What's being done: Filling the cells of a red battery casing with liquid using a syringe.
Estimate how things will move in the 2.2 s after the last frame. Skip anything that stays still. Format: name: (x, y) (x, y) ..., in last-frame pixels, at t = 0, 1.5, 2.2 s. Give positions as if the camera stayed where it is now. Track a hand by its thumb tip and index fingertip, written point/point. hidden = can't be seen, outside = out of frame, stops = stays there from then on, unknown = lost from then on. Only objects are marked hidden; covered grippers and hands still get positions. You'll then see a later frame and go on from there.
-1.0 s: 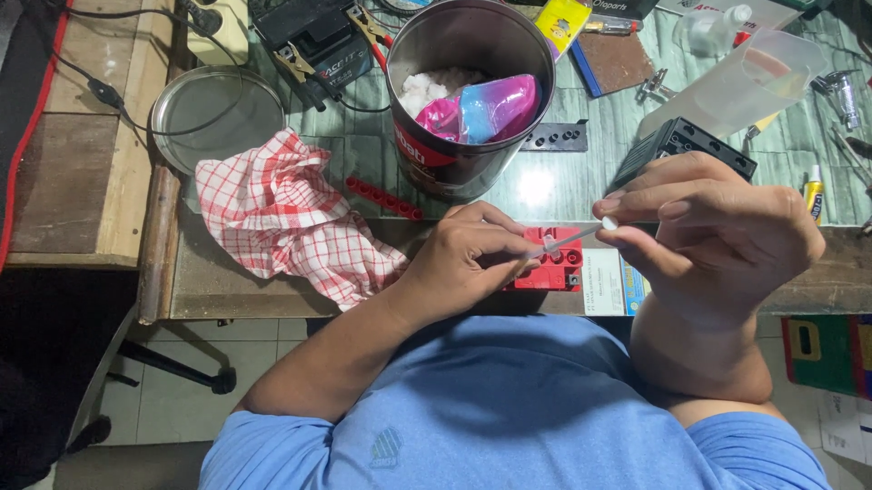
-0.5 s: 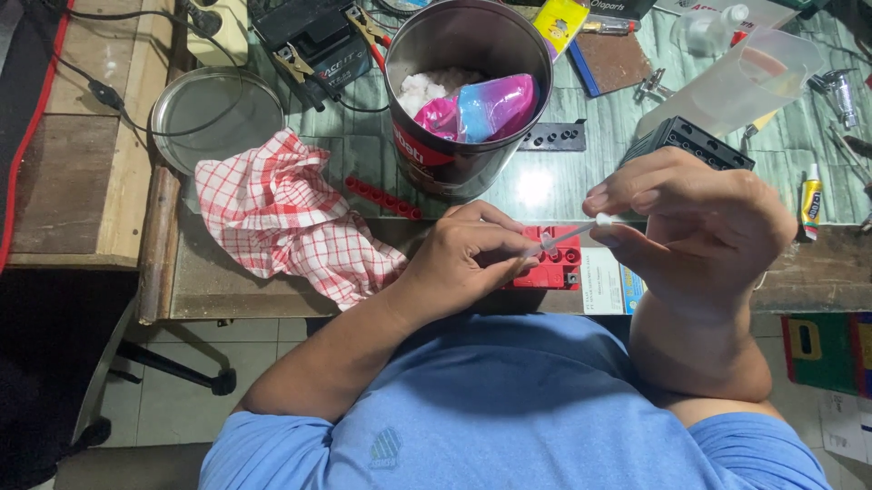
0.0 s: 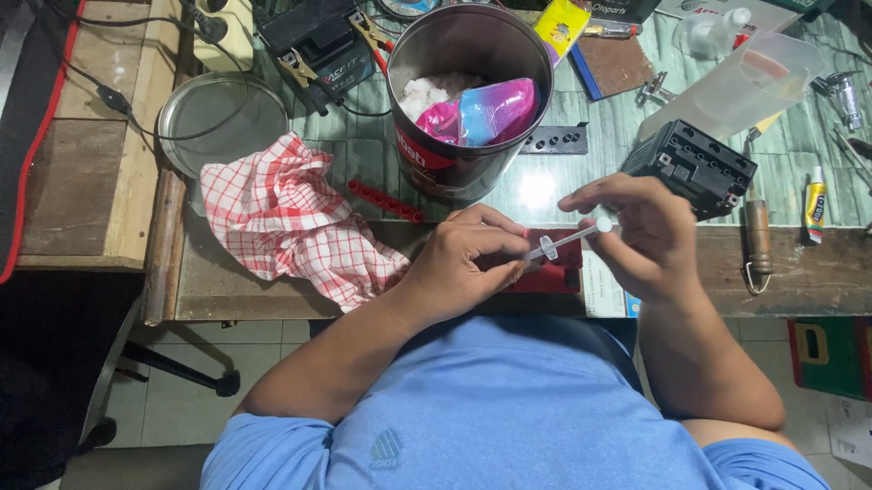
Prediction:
right hand: (580, 226)/(585, 199) (566, 288)/(551, 194) (576, 290)/(579, 280)

